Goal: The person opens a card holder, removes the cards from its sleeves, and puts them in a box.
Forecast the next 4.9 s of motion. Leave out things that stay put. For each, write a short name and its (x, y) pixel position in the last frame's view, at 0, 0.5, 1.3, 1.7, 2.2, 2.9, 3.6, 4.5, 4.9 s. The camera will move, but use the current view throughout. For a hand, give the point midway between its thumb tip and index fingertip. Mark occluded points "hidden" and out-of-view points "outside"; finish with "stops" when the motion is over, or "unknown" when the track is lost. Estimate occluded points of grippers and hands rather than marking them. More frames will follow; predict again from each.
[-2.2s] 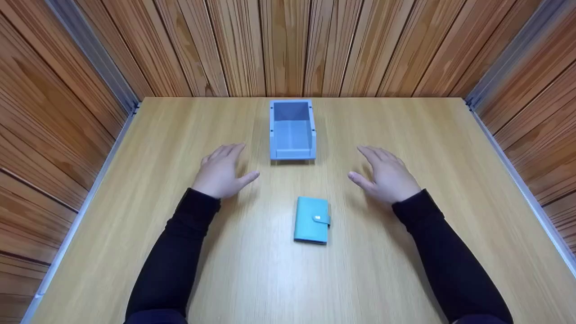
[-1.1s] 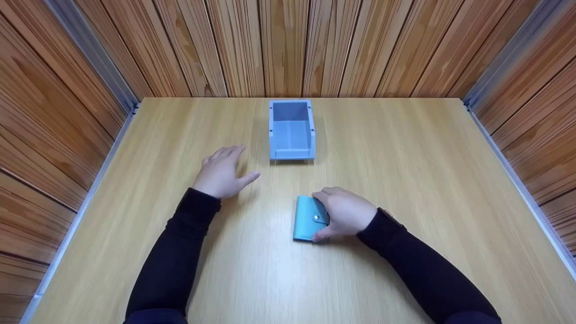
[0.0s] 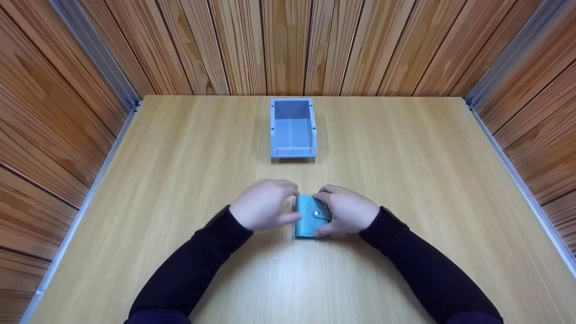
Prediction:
left hand: (303, 207) (304, 230) (305, 230) (305, 230) (305, 230) (304, 232) (320, 224) (324, 221) (304, 210)
right hand: (318, 217) (320, 220) (323, 215) (326, 215) (343, 218) stops

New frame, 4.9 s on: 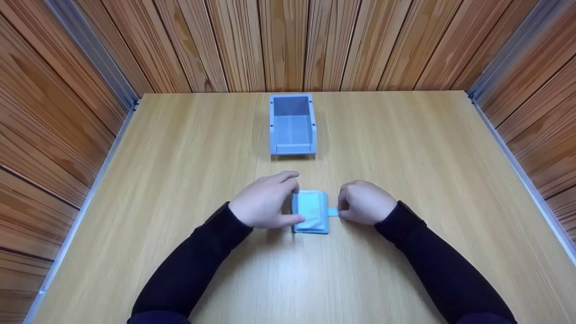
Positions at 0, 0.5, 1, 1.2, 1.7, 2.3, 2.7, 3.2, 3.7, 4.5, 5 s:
turquoise card holder: (310, 212) (298, 211) stops
dark blue patterned card: hidden hidden hidden hidden hidden (297, 206) (281, 210) stops
left hand: (304, 207) (279, 201) (279, 207) (279, 207) (278, 207) (282, 192) (278, 185) (281, 199) (282, 202) stops
right hand: (347, 214) (346, 214) (346, 213) (337, 211) (325, 213) (310, 212) (301, 233) (301, 236) (302, 233) (299, 190) (296, 198)

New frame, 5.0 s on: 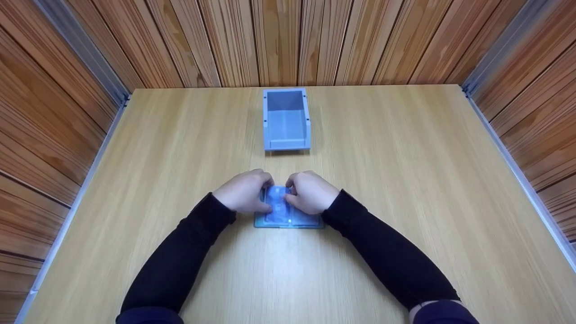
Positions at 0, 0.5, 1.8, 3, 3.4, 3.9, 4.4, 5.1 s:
dark blue patterned card: (278, 205) (280, 205) (300, 194) (315, 157) (315, 153) (316, 146) (317, 140) (300, 105)
right hand: (290, 194) (292, 194) (318, 186) (327, 145) (327, 146) (328, 141) (328, 139) (310, 106)

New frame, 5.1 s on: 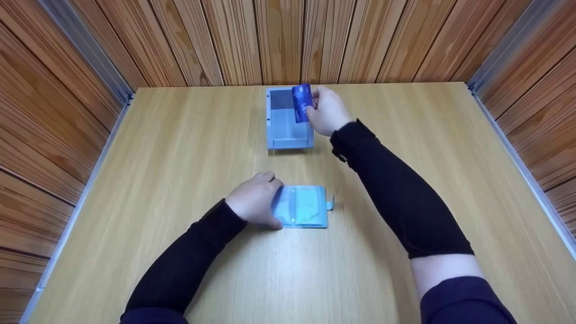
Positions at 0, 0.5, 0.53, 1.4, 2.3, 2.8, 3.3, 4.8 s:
dark blue patterned card: (303, 103) (287, 110) (286, 111) (285, 124) (282, 130) stops
right hand: (314, 105) (296, 110) (296, 111) (291, 123) (287, 109) (292, 150) (307, 198) (310, 204)

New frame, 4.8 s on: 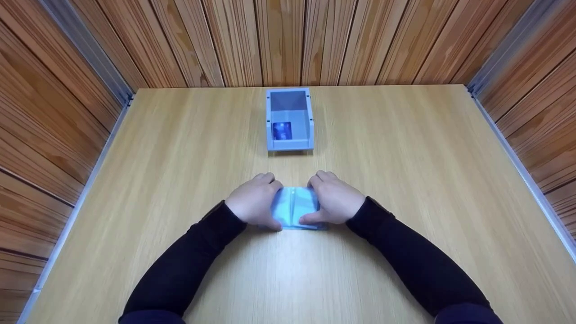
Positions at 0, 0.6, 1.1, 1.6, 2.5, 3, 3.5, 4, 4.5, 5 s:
left hand: (285, 210) (285, 210) (285, 210) (274, 185) (277, 192) (285, 204) (286, 207) stops
right hand: (310, 206) (315, 186) (311, 183) (302, 185) (292, 221) (300, 204) (298, 205) (298, 208) (300, 208) (303, 205)

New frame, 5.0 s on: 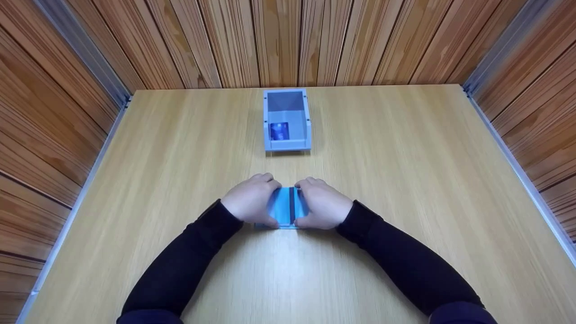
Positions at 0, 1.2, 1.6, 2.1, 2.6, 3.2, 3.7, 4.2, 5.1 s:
teal card with black stripe: (287, 206) (289, 205) (294, 204) (305, 194) (309, 183) (314, 168) (313, 156) (302, 121) (279, 121)
right hand: (300, 205) (298, 198) (304, 195) (312, 185) (319, 179) (325, 167) (325, 155) (314, 120) (288, 114)

